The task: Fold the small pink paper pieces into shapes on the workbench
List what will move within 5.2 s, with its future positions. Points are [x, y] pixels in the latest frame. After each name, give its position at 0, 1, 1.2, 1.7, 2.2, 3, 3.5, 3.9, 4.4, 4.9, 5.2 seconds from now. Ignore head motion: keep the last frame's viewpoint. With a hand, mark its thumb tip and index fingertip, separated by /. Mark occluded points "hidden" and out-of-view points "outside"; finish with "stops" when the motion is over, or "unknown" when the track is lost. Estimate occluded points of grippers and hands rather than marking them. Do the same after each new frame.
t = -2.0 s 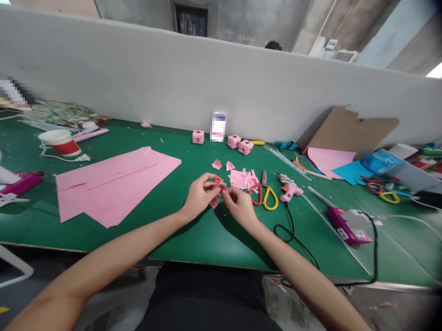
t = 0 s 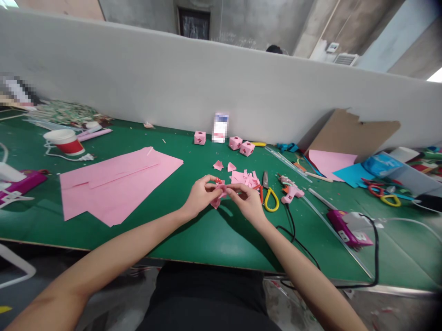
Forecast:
left hand: [226, 189]/[220, 184] [228, 201]/[227, 189] [228, 198]/[226, 189] [224, 191]/[222, 184] [224, 195]/[224, 189] [229, 195]/[229, 187] [229, 193]/[230, 191] [227, 197]/[229, 187] [225, 190]/[224, 182] stops
right hand: [227, 190]/[224, 188] [227, 196]/[224, 196] [229, 194]/[225, 194] [227, 194]/[227, 194] [226, 198]/[228, 204] [229, 196]/[236, 206] [230, 195]/[238, 205] [228, 199]/[231, 207] [222, 194]/[221, 204] [227, 197]/[224, 195] [231, 189]/[225, 190]

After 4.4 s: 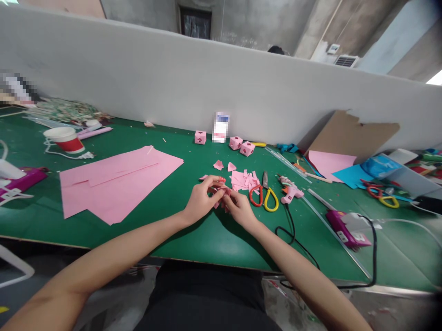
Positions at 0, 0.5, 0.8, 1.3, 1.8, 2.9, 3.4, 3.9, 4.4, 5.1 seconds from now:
left hand: [225, 189]/[224, 182] [223, 187]/[222, 184] [224, 188]/[222, 185] [225, 191]/[225, 192] [225, 196]/[227, 197] [226, 195]/[229, 189] [225, 191]/[225, 183] stops
right hand: [222, 194]/[221, 203] [227, 196]/[224, 195] [231, 189]/[225, 190] [226, 196]/[226, 195] [227, 199]/[230, 205] [226, 197]/[231, 205] [223, 196]/[228, 204] [229, 191]/[228, 191] stops

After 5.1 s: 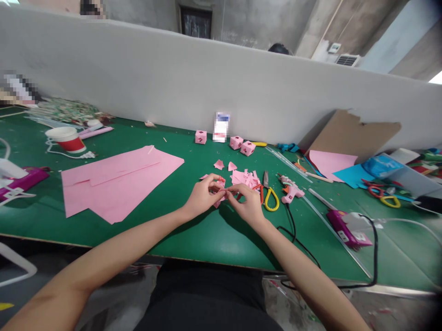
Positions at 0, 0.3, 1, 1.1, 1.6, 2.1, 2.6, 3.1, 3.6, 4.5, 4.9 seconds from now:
small folded pink paper piece: [222, 188] [221, 188] [226, 193] [226, 192] [226, 193] [225, 195] [224, 193] [226, 193] stops
left hand: [226, 191]/[223, 182] [225, 191]/[222, 182] [228, 196]/[225, 185] [228, 196]/[225, 187] [227, 194]/[224, 185] [227, 198]/[227, 189] [225, 195]/[226, 186] [229, 196]/[226, 186] [229, 198]/[225, 190] [228, 197]/[229, 192] [228, 196]/[231, 188]
right hand: [229, 193]/[226, 191] [229, 194]/[225, 192] [229, 193]/[230, 197] [227, 194]/[230, 199] [230, 193]/[229, 197] [229, 199]/[228, 200] [228, 196]/[228, 199] [229, 195]/[230, 198] [224, 198]/[226, 202] [229, 200]/[233, 207] [229, 199]/[234, 205]

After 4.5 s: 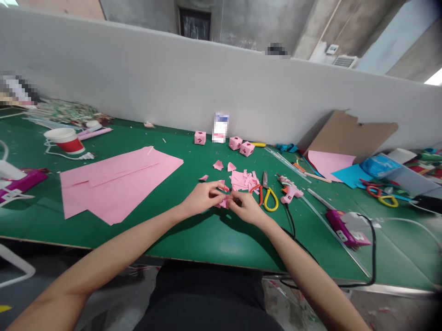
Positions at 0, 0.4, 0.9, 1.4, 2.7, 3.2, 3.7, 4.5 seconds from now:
left hand: [227, 197]/[228, 193] [227, 197]/[230, 189] [226, 195]/[229, 190] [226, 197]/[229, 191] [227, 197]/[229, 187] [225, 194]/[228, 188] [223, 192]/[226, 186] [226, 190]/[224, 183]
right hand: [228, 201]/[232, 207] [228, 199]/[233, 205] [226, 198]/[230, 207] [227, 199]/[233, 210] [227, 198]/[231, 209] [226, 196]/[229, 205] [225, 196]/[226, 203] [224, 194]/[222, 196]

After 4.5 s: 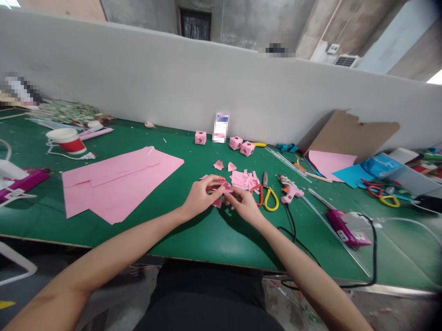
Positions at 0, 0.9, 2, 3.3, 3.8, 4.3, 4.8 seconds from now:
small folded pink paper piece: [225, 188] [223, 189] [225, 191] [225, 198] [224, 197] [225, 194] [221, 189]
left hand: [226, 189]/[225, 182] [223, 189]/[223, 182] [228, 192]/[226, 185] [223, 196]/[227, 192] [222, 195]/[227, 192] [223, 195]/[227, 190] [223, 194]/[227, 183]
right hand: [224, 193]/[222, 196] [224, 194]/[222, 197] [226, 194]/[226, 209] [225, 203]/[229, 215] [224, 202]/[227, 215] [226, 197]/[227, 209] [225, 199]/[232, 209]

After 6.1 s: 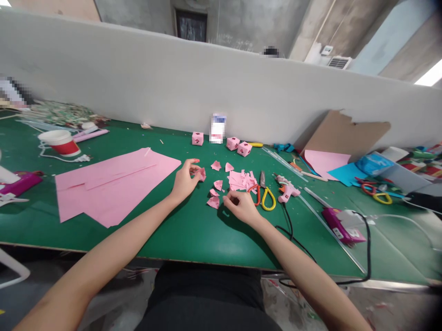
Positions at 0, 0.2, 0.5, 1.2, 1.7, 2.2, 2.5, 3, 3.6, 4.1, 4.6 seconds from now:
small folded pink paper piece: [216, 165] [216, 165] [216, 165] [216, 165] [216, 165] [215, 167] [215, 166] [212, 168] [201, 171] [206, 174] [207, 178]
left hand: [200, 172]/[199, 162] [196, 170]/[196, 161] [196, 170]/[192, 161] [195, 169]/[197, 163] [201, 175]/[206, 172] [202, 175]/[206, 171] [202, 175]/[207, 171] [202, 174]/[206, 171] [205, 171]/[201, 165] [207, 175]/[203, 167] [207, 177]/[205, 171]
right hand: [223, 198]/[227, 207] [223, 197]/[227, 206] [226, 195]/[229, 204] [241, 181]/[239, 182] [230, 166]/[229, 165] [220, 163]/[220, 165] [217, 165]/[220, 165] [214, 165]/[213, 166] [205, 170]/[205, 170] [210, 177]/[207, 173] [282, 199]/[278, 197]

